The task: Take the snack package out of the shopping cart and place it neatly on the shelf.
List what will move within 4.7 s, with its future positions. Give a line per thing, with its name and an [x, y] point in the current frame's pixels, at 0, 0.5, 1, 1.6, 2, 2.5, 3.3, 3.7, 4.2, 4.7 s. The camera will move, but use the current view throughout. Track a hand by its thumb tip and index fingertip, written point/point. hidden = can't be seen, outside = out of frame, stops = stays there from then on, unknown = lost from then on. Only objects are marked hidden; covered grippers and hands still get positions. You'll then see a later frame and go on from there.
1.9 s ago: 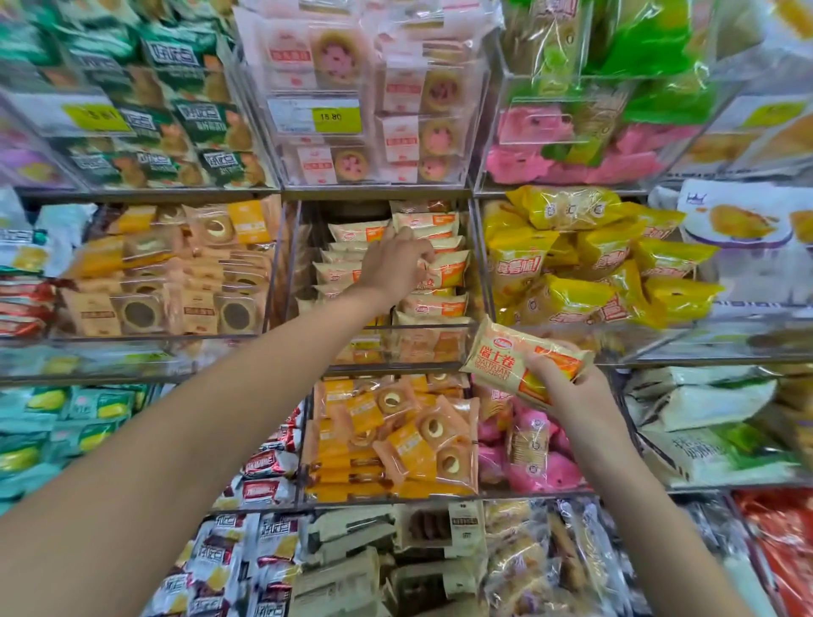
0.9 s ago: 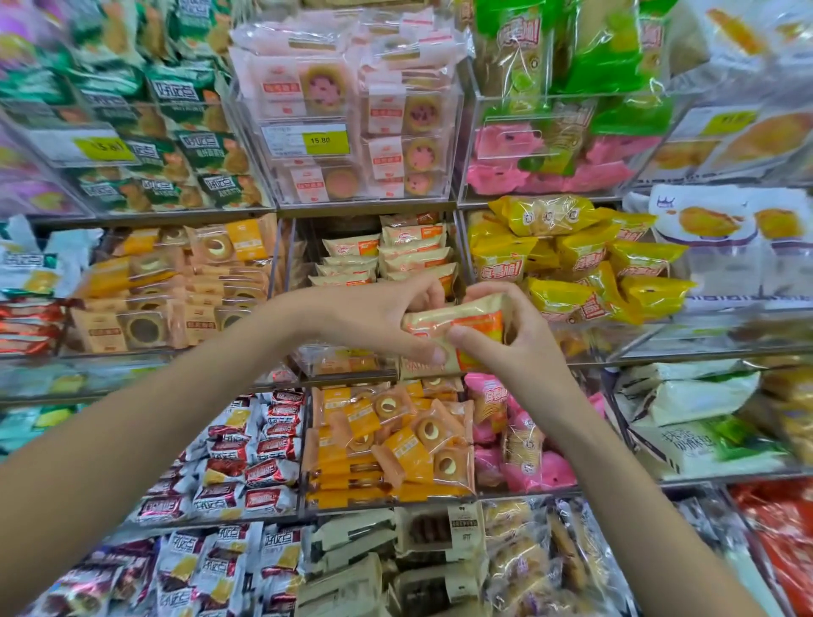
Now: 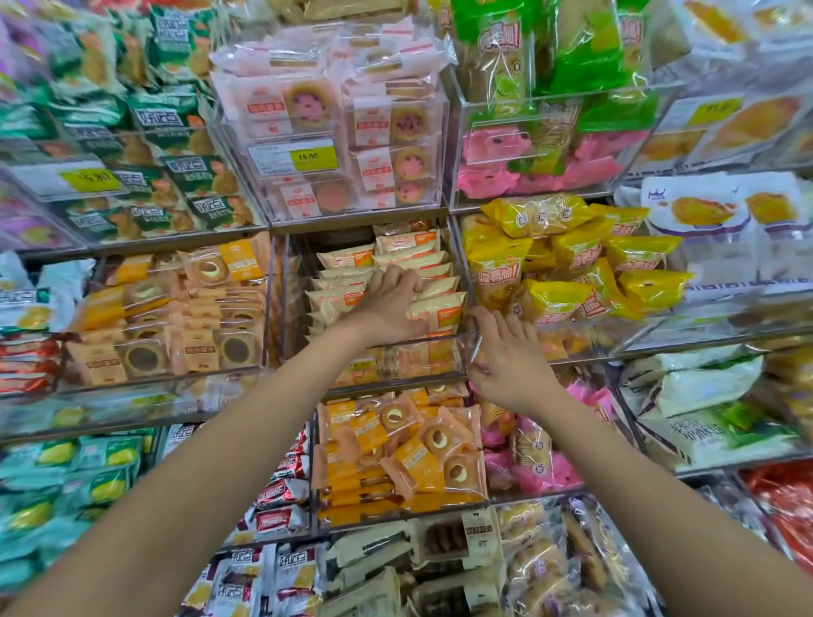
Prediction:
beige and orange Swiss roll packs: [432, 312] [434, 310] [425, 317] [425, 317] [425, 317] [425, 317] [427, 317] [429, 307] [429, 313] [438, 335]
left hand: [432, 321]/[421, 292] [438, 315]/[426, 293] [366, 335]/[364, 337] [373, 336]/[374, 337] [363, 319]/[366, 323] [351, 319]/[366, 323] [443, 328]/[437, 317] [434, 296]/[438, 281] [434, 306]/[437, 294] [500, 411]/[520, 412]
right hand: [470, 364]/[475, 312] [468, 366]/[474, 307] [463, 364]/[473, 306] [461, 357]/[475, 304] [458, 355]/[479, 306] [459, 354]/[478, 308] [461, 362]/[478, 308] [464, 362]/[475, 307] [461, 357]/[475, 311] [553, 430]/[543, 400]

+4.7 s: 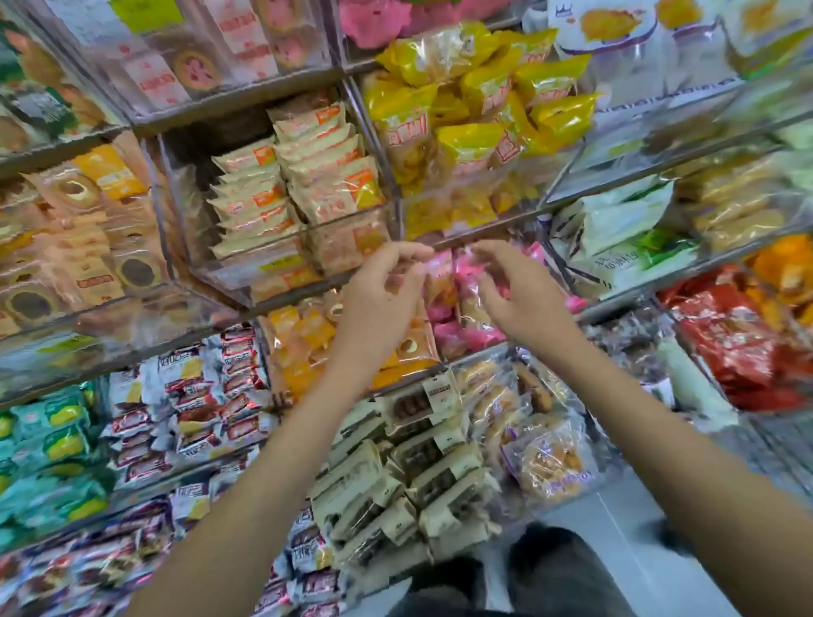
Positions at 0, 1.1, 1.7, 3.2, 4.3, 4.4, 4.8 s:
left hand: [420, 263]/[438, 256] outside outside outside outside outside outside
right hand: [479, 275]/[467, 250] outside outside outside outside outside outside

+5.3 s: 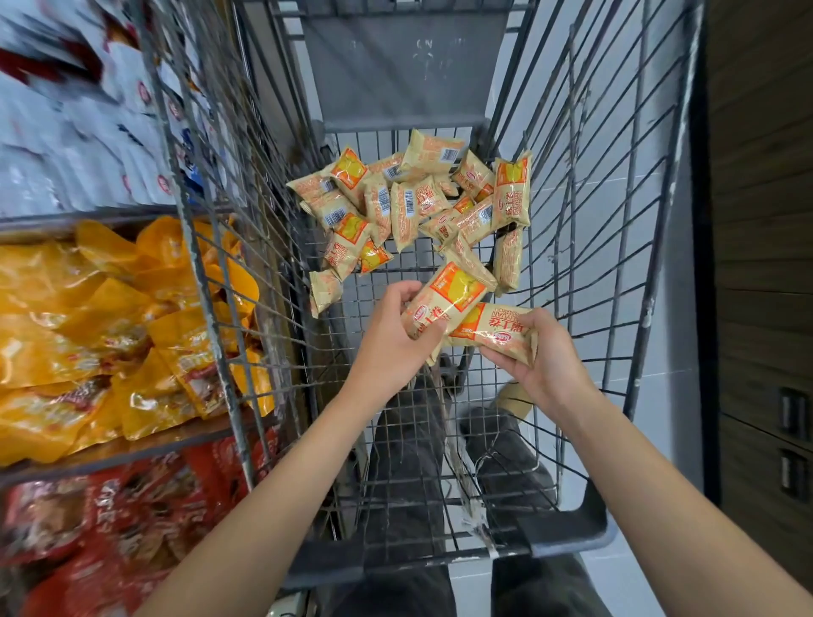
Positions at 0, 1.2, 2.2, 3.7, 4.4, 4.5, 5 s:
beige and orange Swiss roll pack: [493, 331] [503, 344] [489, 341] hidden hidden hidden hidden
beige and orange Swiss roll pack: [445, 300] [454, 332] [459, 346] hidden hidden hidden hidden
beige and orange Swiss roll pack: [347, 242] [347, 242] [350, 234] outside hidden outside hidden
left hand: [444, 320]/[426, 288] [445, 345]/[455, 311] [364, 247]/[338, 232] unknown
right hand: [513, 317]/[501, 314] [502, 322]/[487, 327] [462, 327]/[466, 324] unknown

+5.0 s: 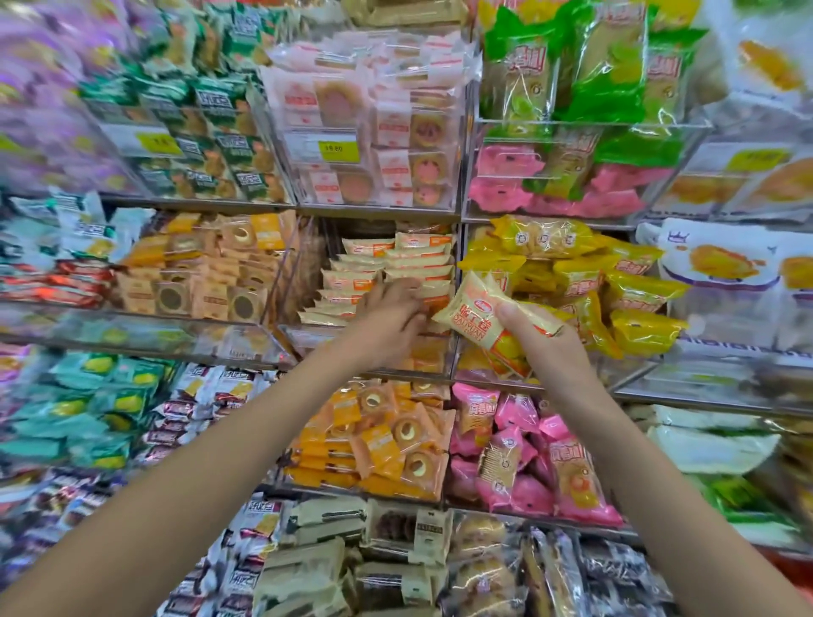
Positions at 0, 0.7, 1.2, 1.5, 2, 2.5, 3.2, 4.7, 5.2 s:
beige and orange Swiss roll pack: [527, 322] [451, 370] [435, 351] [402, 378] [348, 240] [362, 235] [364, 235] [362, 235] [352, 267]
beige and orange Swiss roll pack: [486, 322] [436, 334] [433, 339] [411, 353] [353, 261] [360, 243] [363, 243] [362, 248] [351, 282]
beige and orange Swiss roll pack: [419, 305] hidden hidden hidden [404, 319] stops
left hand: [422, 311]/[426, 305] [437, 299]/[441, 310] [432, 313]/[442, 312] [406, 376]/[409, 344] [350, 277]/[331, 249] [360, 253]/[351, 227] [362, 255]/[357, 229] [353, 247]/[361, 231] [380, 383]/[398, 370]
right hand: [500, 301]/[495, 309] [480, 287]/[439, 316] [428, 331]/[450, 309] [402, 355]/[420, 315] [404, 320]/[412, 307] [404, 315]/[413, 310] [406, 317]/[415, 309] [405, 316]/[415, 311] [443, 367]/[445, 349]

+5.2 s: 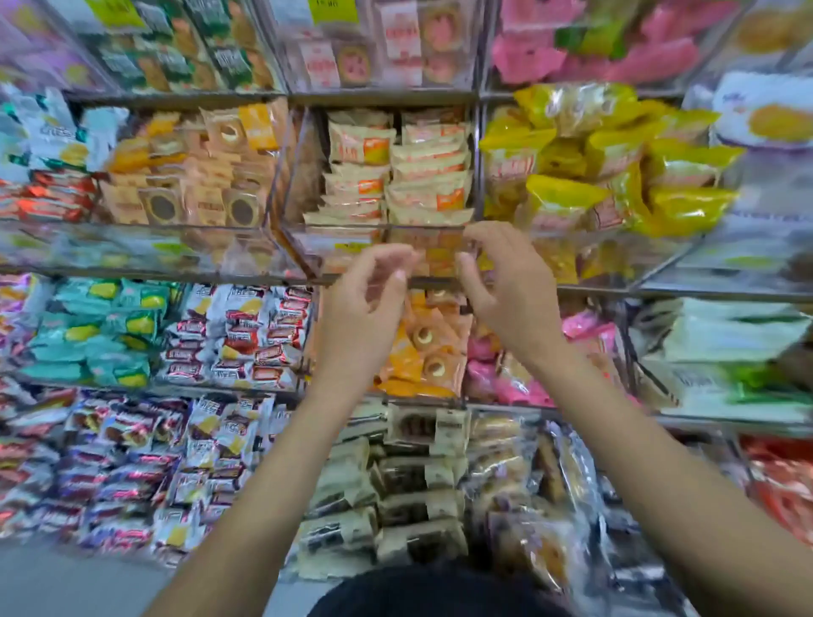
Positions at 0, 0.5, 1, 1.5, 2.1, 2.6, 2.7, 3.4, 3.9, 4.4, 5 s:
left hand: [400, 266]/[419, 249] outside outside outside outside outside outside outside outside outside outside
right hand: [466, 250]/[467, 234] outside outside outside outside outside outside outside outside outside outside

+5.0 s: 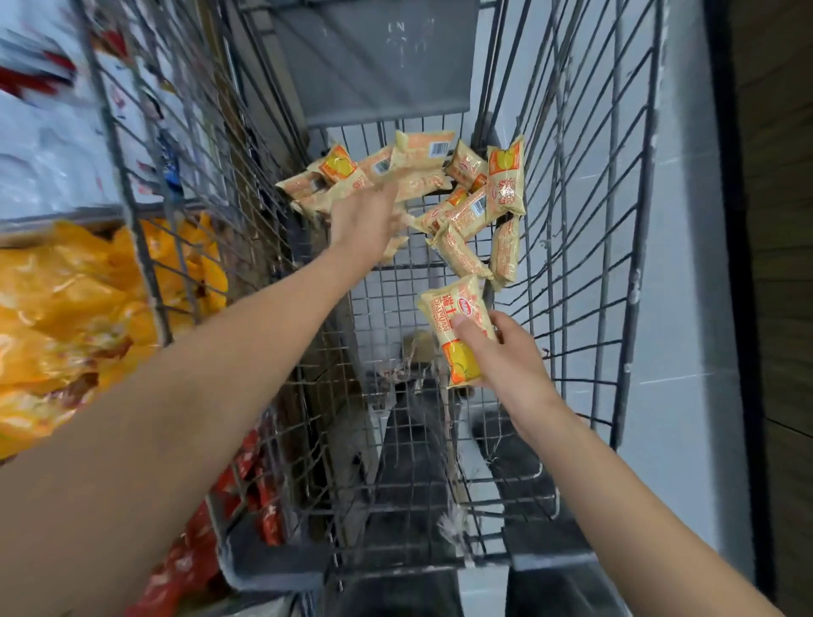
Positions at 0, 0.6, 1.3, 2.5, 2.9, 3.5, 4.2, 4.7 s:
beige and orange Swiss roll pack: [447, 324] outside outside hidden hidden hidden hidden outside
beige and orange Swiss roll pack: [461, 331] outside outside hidden hidden hidden hidden outside
beige and orange Swiss roll pack: [356, 193] outside outside outside outside hidden hidden hidden
left hand: [392, 213]/[391, 183] outside outside unknown
right hand: [459, 312]/[463, 307] outside outside unknown

